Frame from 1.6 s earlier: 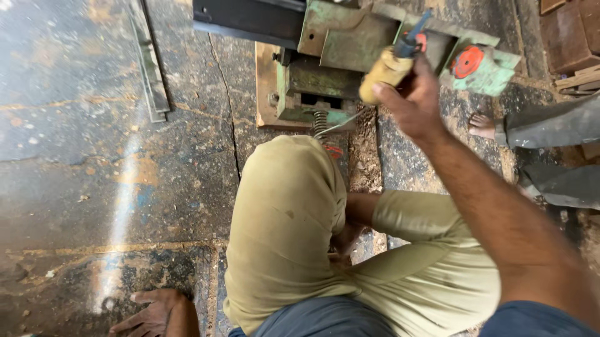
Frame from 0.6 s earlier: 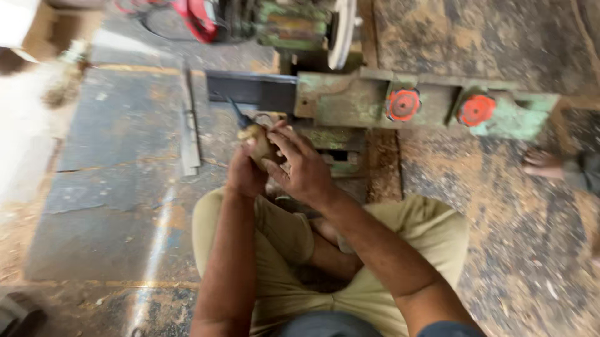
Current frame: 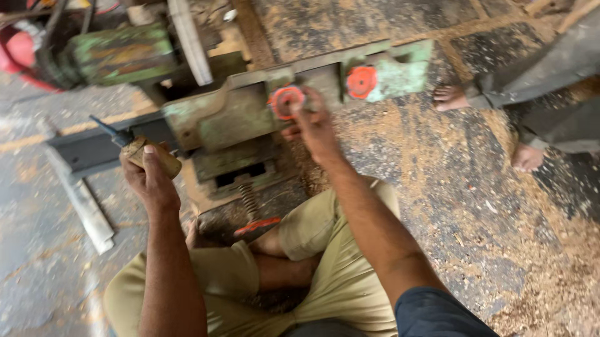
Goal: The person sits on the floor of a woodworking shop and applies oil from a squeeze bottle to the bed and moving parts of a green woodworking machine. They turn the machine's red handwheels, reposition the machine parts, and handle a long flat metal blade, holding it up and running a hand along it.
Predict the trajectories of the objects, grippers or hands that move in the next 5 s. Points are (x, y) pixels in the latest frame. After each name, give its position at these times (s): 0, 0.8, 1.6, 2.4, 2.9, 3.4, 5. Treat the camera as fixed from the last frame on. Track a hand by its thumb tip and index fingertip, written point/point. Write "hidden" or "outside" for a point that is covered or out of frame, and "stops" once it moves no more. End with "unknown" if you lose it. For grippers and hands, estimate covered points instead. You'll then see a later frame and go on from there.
yellow oil squeeze bottle with blue nozzle: (148, 155) (172, 149) (251, 125) (198, 122) (196, 123) (174, 139) (203, 120)
green sliding carriage with two red knobs: (323, 92) (323, 85) (370, 74) (384, 76) (381, 76) (384, 71) (383, 77)
left hand: (147, 152)/(142, 147) (189, 144)/(161, 138) (264, 133)/(236, 113) (208, 138)/(186, 109) (206, 139)/(186, 109) (189, 142)/(164, 124) (211, 134)/(192, 107)
right hand: (296, 109)/(302, 91) (292, 105)/(287, 94) (349, 89)/(359, 75) (349, 92)/(359, 75) (340, 96)/(356, 71) (339, 83)/(350, 68) (345, 92)/(342, 60)

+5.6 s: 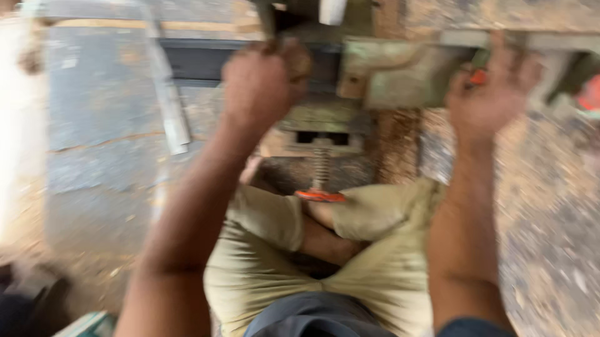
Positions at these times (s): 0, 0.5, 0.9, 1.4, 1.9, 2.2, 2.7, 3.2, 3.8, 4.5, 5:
yellow oil squeeze bottle with blue nozzle: (296, 62) (311, 57) (299, 59) (303, 56) (270, 59) (261, 57) (240, 62) (205, 66) (190, 84) (163, 65) (142, 70)
green sliding carriage with two red knobs: (546, 80) (517, 58) (550, 80) (546, 82) (547, 83) (538, 80) (545, 78) (557, 77) (475, 71) (471, 73) (467, 70)
left hand: (302, 84)/(288, 47) (311, 72)/(302, 65) (298, 78)/(295, 35) (298, 74)/(296, 33) (268, 77)/(264, 39) (261, 75)/(255, 35) (243, 79)/(233, 41) (210, 76)/(196, 47) (198, 94)/(177, 67) (171, 78)/(152, 44) (150, 79)/(130, 53)
right hand: (483, 84)/(502, 52) (500, 79)/(519, 47) (491, 80)/(507, 42) (478, 80)/(502, 34) (482, 75)/(500, 37) (487, 74)/(503, 38) (486, 80)/(506, 38) (495, 80)/(510, 40) (410, 79)/(423, 32) (399, 78)/(415, 30) (393, 78)/(406, 28)

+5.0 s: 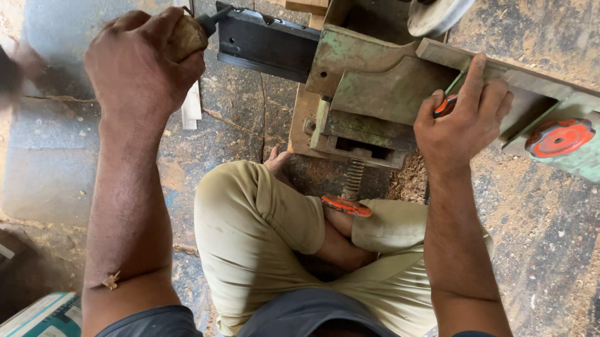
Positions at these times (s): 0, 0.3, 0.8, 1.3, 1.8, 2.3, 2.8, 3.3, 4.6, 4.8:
yellow oil squeeze bottle with blue nozzle: (187, 37) (173, 34) (133, 110) (113, 108) (199, 127) (443, 172) (422, 123) (413, 143) (410, 138) (386, 126)
green sliding carriage with two red knobs: (513, 114) (494, 108) (430, 91) (299, 59) (289, 59) (286, 63) (280, 61) (279, 59) (211, 42) (168, 33)
left hand: (192, 49)/(178, 14) (170, 42)/(160, 9) (146, 111)/(121, 92) (130, 118)/(131, 122) (206, 148)/(179, 115) (381, 85)/(367, 51) (361, 86)/(359, 70) (355, 81)/(356, 66) (278, 66)/(282, 40) (243, 57)/(230, 27)
right hand: (442, 105)/(479, 62) (427, 100)/(462, 54) (351, 76)/(355, 27) (206, 33)/(210, 3) (226, 147)/(229, 105) (417, 177)/(442, 148) (406, 125)/(448, 103) (393, 144)/(433, 132) (405, 139)/(409, 118) (375, 133)/(378, 115)

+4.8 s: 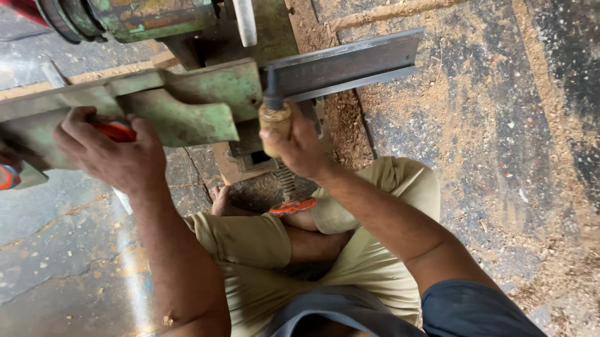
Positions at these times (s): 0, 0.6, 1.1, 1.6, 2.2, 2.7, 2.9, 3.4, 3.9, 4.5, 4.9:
yellow oil squeeze bottle with blue nozzle: (275, 122) (243, 120) (217, 94) (218, 97) (227, 119) (236, 119) (266, 115) (313, 99) (327, 86) (293, 95) (283, 91)
green sliding carriage with two red knobs: (49, 145) (14, 152) (12, 157) outside outside outside outside (2, 154) (6, 154) (0, 159) (0, 157)
left hand: (126, 130)/(93, 114) (83, 129)/(82, 126) (100, 124)/(101, 122) (85, 123)/(87, 113) (97, 120)/(95, 110) (179, 84)/(179, 66) (173, 86)/(174, 71) (164, 91)/(157, 82) (146, 94)/(138, 83) (172, 86)/(165, 74) (181, 83)/(172, 71)
right hand: (266, 133)/(265, 116) (230, 128)/(234, 112) (218, 106)/(222, 70) (219, 122)/(212, 65) (229, 137)/(240, 98) (241, 136)/(250, 100) (265, 133)/(277, 105) (296, 119)/(314, 80) (317, 102)/(327, 72) (286, 111)/(297, 81) (276, 104)/(285, 77)

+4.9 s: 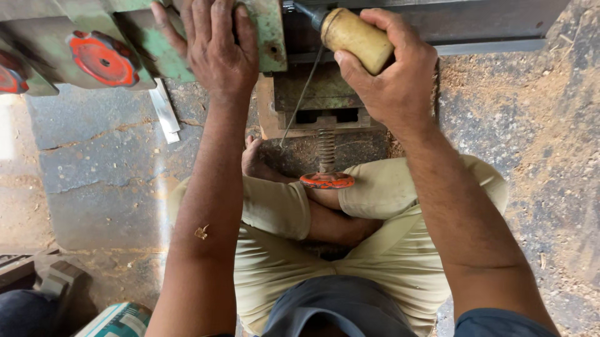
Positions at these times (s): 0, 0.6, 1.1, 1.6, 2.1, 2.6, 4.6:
yellow oil squeeze bottle with blue nozzle: (355, 40) (378, 43) (419, 46) (468, 45) (461, 44) (477, 52) hidden
green sliding carriage with two red knobs: (47, 56) (49, 57) (52, 58) (105, 54) (123, 50) (148, 47) (365, 22)
left hand: (237, 8)/outside (237, 5)/outside (237, 1)/outside (303, 6)/outside (321, 2)/outside outside outside
right hand: (342, 56)/(363, 22) (365, 53)/(388, 24) (406, 55)/(432, 28) (457, 52)/(484, 27) (447, 51)/(476, 31) (463, 59)/(493, 40) outside

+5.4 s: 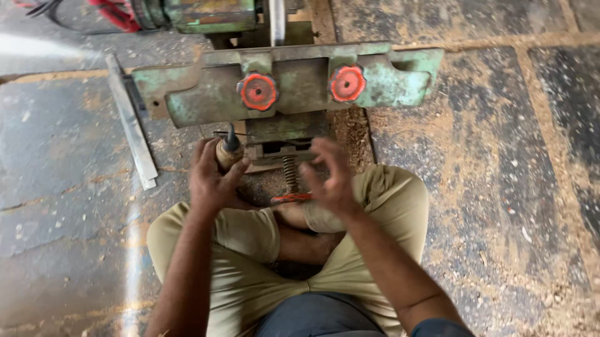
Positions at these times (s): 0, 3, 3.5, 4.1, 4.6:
yellow oil squeeze bottle with blue nozzle: (229, 153) hidden hidden (537, 84) (540, 75)
green sliding carriage with two red knobs: (302, 86) (464, 73) (468, 70) (472, 66) (448, 66)
left hand: (247, 162)/(230, 147) (440, 105)/(458, 64) unknown
right hand: (309, 165)/(318, 146) (531, 69)/(511, 72) unknown

